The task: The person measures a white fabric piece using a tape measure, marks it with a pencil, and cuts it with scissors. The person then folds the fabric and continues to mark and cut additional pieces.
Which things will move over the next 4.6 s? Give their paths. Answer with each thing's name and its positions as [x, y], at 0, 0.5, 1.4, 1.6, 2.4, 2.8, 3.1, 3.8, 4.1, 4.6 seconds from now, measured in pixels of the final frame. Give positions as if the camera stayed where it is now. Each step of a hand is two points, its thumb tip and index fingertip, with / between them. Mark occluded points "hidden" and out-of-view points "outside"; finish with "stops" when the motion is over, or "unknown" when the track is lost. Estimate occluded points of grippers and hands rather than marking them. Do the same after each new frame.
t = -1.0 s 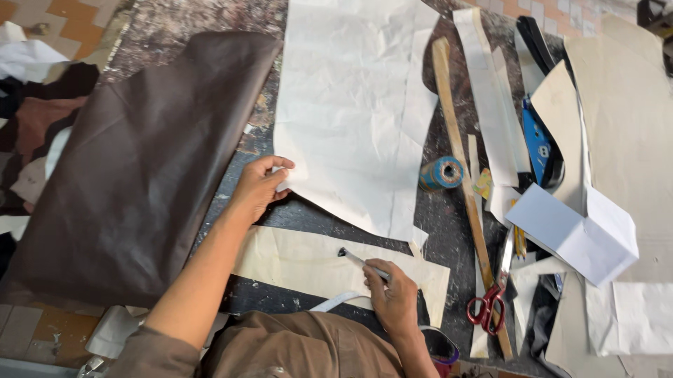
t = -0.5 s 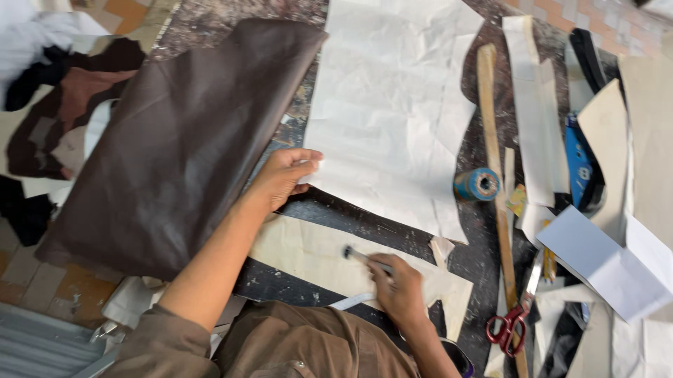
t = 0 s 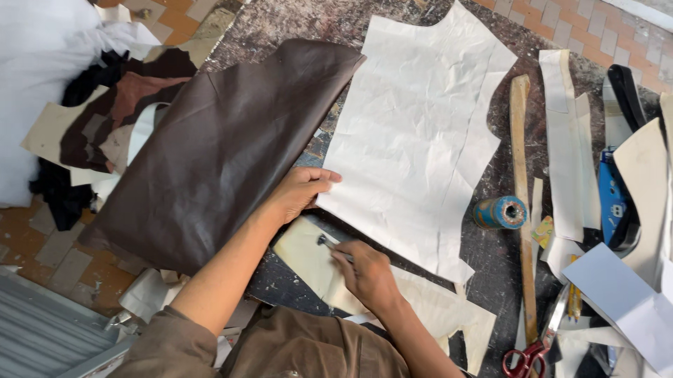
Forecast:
large white bodice pattern piece: [419, 142] [414, 135] [407, 129] [408, 125] [405, 127] [401, 145] [402, 147] [407, 157] stops
silver pen-like tool with black tip: [339, 250] [382, 280] [453, 221] [459, 219] [463, 215] [541, 221] [529, 219] stops
wide cream paper pattern strip: [397, 290] [392, 294] [370, 289] stops
left hand: [331, 187]/[340, 181] [339, 185]/[334, 184] [328, 187]/[321, 192] [328, 187]/[321, 192] [327, 188]/[321, 193] [322, 202]/[329, 196] [307, 210]/[322, 211] [304, 215]/[325, 224] [356, 260]/[372, 229] [339, 290]/[350, 241]
right hand: [335, 255]/[338, 249] [397, 295]/[387, 287] [453, 224]/[455, 222] [462, 221]/[461, 223] [468, 207]/[468, 214] [550, 218]/[551, 223] [505, 241]/[537, 233] [442, 274]/[465, 262] [414, 277]/[438, 256] [373, 310]/[404, 269]

